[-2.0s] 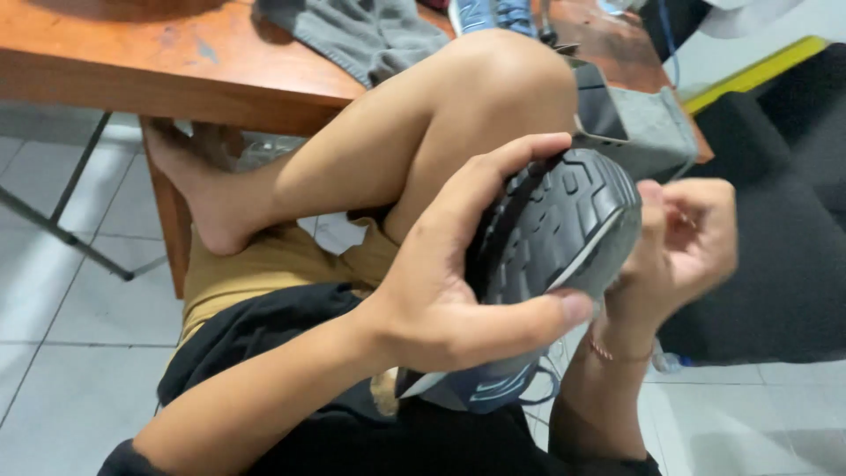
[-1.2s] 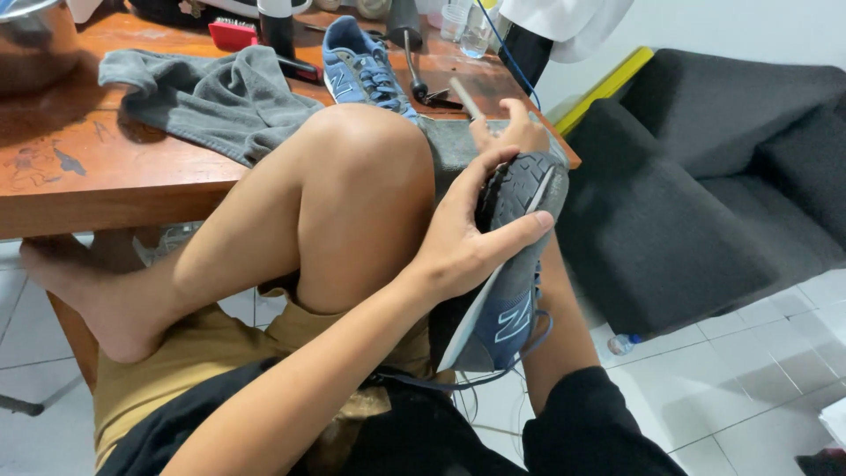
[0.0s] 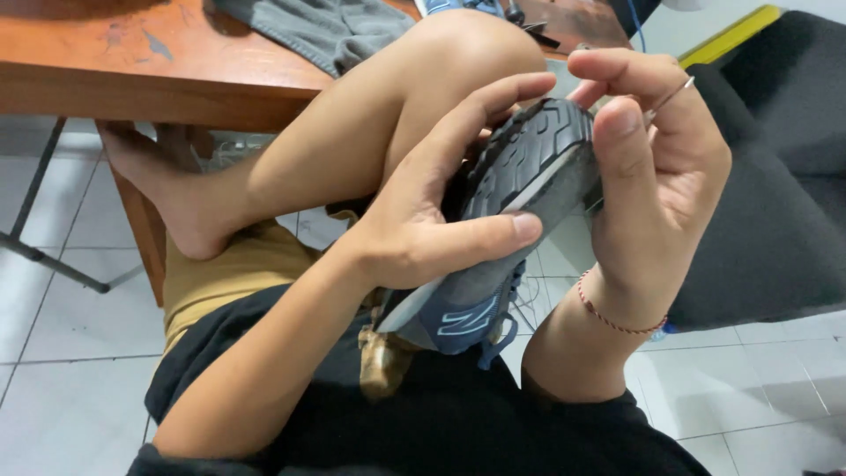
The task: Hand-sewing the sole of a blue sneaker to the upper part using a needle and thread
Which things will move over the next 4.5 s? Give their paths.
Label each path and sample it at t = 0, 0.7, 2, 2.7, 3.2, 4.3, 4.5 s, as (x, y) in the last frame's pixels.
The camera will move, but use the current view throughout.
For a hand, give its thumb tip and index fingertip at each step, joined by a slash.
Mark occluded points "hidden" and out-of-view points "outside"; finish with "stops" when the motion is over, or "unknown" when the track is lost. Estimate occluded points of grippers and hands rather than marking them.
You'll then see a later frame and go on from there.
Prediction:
blue sneaker with black sole: (496, 225) (283, 276) (136, 418) (120, 400) stops
thin hooked metal needle tool: (668, 99) (397, 306) (289, 345) (234, 374) (236, 366) (238, 362) (236, 378)
left hand: (530, 221)/(548, 86) (284, 297)/(269, 143) (95, 331)/(181, 324) (6, 312)/(161, 337) (34, 310)/(160, 336) (58, 312)/(164, 347) (46, 313)/(155, 344)
right hand: (624, 115)/(582, 74) (411, 287)/(417, 269) (300, 327)/(302, 319) (262, 361)/(250, 357) (266, 347)/(248, 349) (271, 343)/(250, 349) (267, 357)/(251, 360)

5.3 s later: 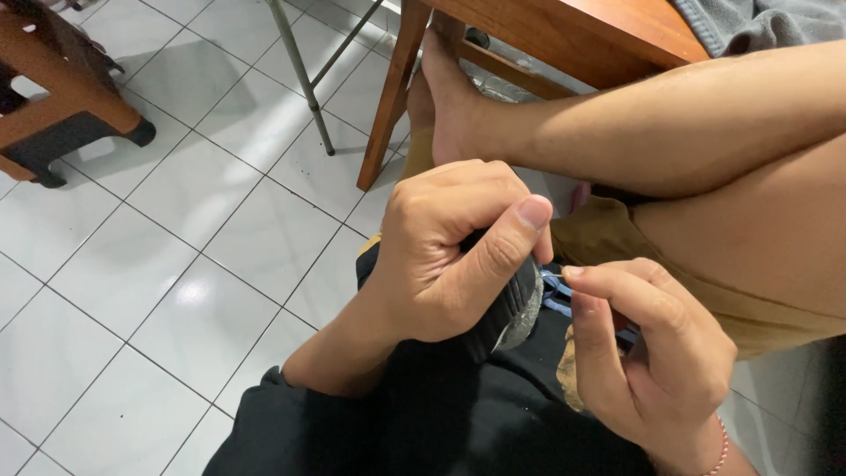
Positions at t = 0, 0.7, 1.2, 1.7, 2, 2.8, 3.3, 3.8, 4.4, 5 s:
thin hooked metal needle tool: (558, 275) (544, 302) (550, 295) (545, 294) (541, 291) (541, 286) (547, 283) (543, 289) (537, 295) (548, 288)
left hand: (541, 204)/(541, 262) (553, 222)/(539, 281) (551, 225)/(538, 283) (547, 223)/(534, 281) (541, 222)/(533, 282) (547, 219)/(535, 278) (546, 221)/(535, 276) (544, 220)/(535, 277) (544, 224)/(534, 285) (543, 216)/(531, 274)
right hand: (588, 288)/(581, 278) (572, 315)/(557, 308) (583, 305)/(568, 295) (574, 306)/(563, 295) (570, 308)/(553, 294) (571, 307)/(555, 287) (574, 302)/(561, 286) (573, 304)/(555, 290) (567, 311)/(551, 297) (571, 306)/(562, 286)

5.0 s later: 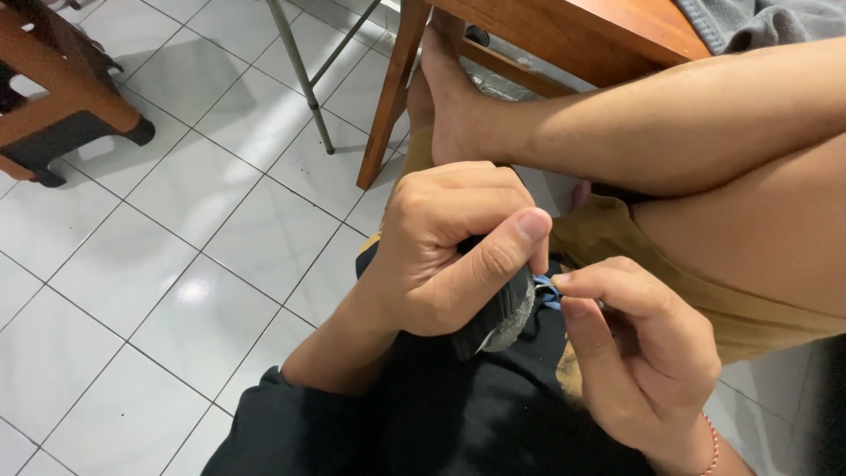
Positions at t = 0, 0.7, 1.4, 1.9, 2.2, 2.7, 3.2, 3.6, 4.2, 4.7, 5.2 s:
right hand: (571, 305)/(562, 285) (569, 300)/(558, 284) (569, 304)/(555, 294) (573, 303)/(557, 293) (572, 299)/(558, 289) (573, 297)/(560, 290) (572, 301)/(559, 288) (569, 302)/(555, 289) (569, 300)/(557, 286) (572, 300)/(563, 288) (568, 311)/(555, 302)

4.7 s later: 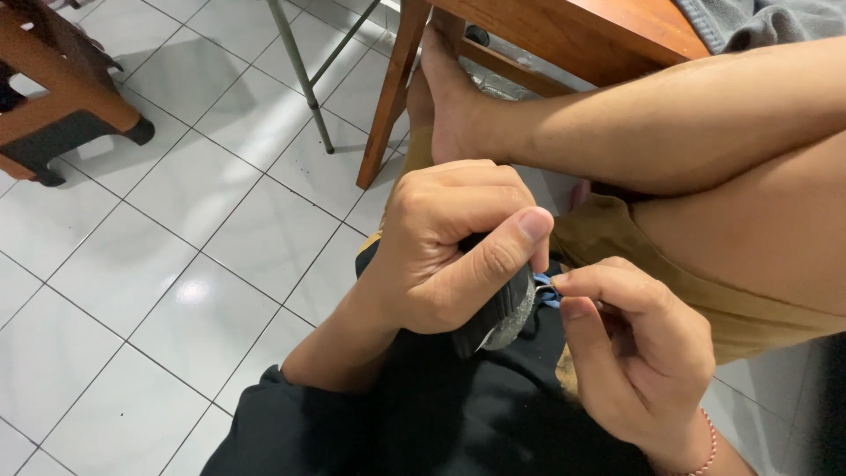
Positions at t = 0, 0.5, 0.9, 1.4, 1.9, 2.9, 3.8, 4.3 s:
blue sneaker with black sole: (505, 307) (503, 305) (503, 305) (504, 304) (503, 303) (503, 301) (502, 301) (586, 357)
thin hooked metal needle tool: (549, 288) (540, 300) (535, 306) (536, 306) (539, 298) (541, 300) (541, 328) (702, 398)
left hand: (543, 216)/(533, 270) (539, 214)/(532, 271) (540, 212)/(532, 269) (541, 211)/(533, 268) (541, 209)/(534, 266) (539, 208)/(532, 266) (536, 201)/(532, 268) (459, 152)/(554, 298)
right hand: (571, 299)/(562, 287) (567, 310)/(554, 301) (563, 311)/(551, 304) (564, 306)/(558, 304) (566, 305)/(558, 296) (571, 304)/(561, 296) (566, 320)/(563, 316) (673, 400)/(661, 412)

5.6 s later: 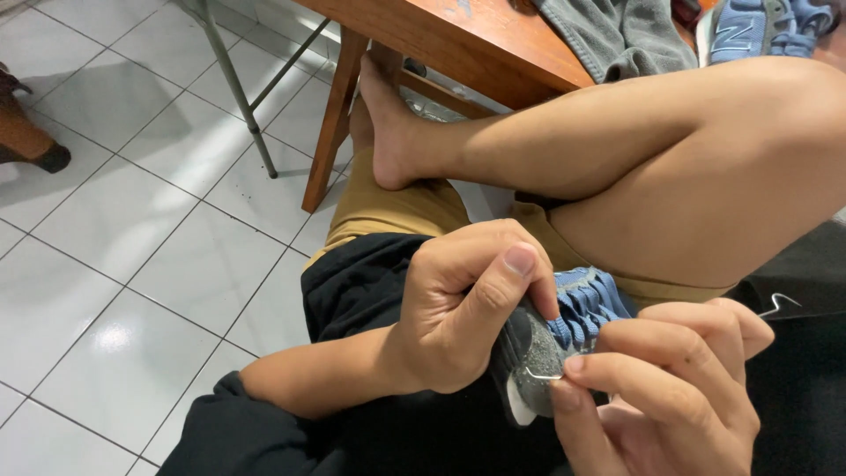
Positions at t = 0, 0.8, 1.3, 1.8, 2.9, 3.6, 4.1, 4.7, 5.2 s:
thin hooked metal needle tool: (562, 376) (568, 351) (553, 372) (549, 359) (546, 366) (546, 363) (550, 354) (549, 365) (561, 366)
right hand: (555, 362)/(578, 363) (577, 337)/(598, 345) (553, 355)/(573, 365) (551, 341)/(566, 356) (552, 355)/(567, 361) (553, 347)/(566, 356) (557, 340)/(572, 349) (562, 343)/(567, 355) (567, 350)/(587, 354)

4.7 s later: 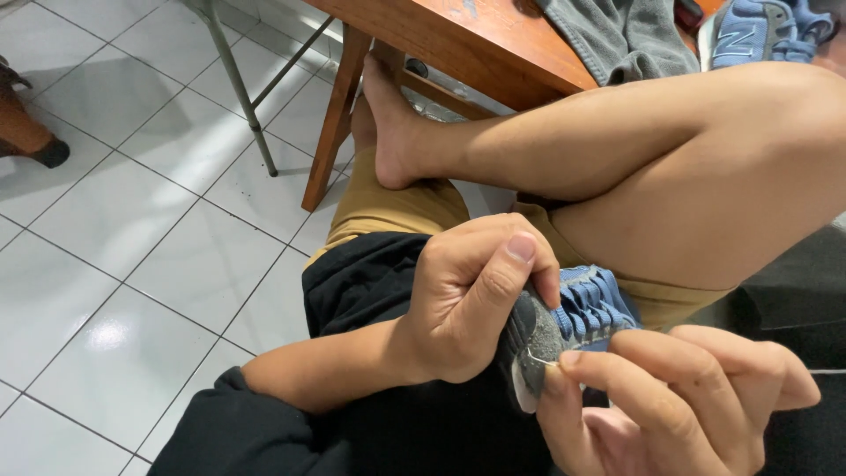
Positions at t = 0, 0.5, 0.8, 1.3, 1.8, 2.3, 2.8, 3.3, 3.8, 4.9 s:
blue sneaker with black sole: (556, 325) (560, 332) (559, 338) (560, 342) (559, 344) (559, 340) (561, 334) (574, 324) (589, 325) (568, 321)
thin hooked metal needle tool: (555, 364) (567, 365) (569, 357) (569, 365) (571, 368) (565, 365) (564, 359) (568, 352) (604, 367) (576, 345)
left hand: (523, 237)/(546, 302) (532, 257)/(550, 317) (536, 266)/(554, 326) (543, 274)/(556, 333) (545, 283)/(558, 340) (544, 273)/(553, 330) (541, 263)/(554, 323) (519, 255)/(547, 285) (536, 272)/(566, 309) (566, 251)/(579, 302)
right hand: (568, 342)/(573, 354) (573, 349)/(593, 353) (577, 341)/(597, 348) (578, 350)/(592, 354) (577, 354)/(595, 354) (575, 341)/(589, 354) (572, 347)/(591, 357) (571, 349)/(591, 348) (618, 360)/(639, 354) (610, 339)/(597, 334)

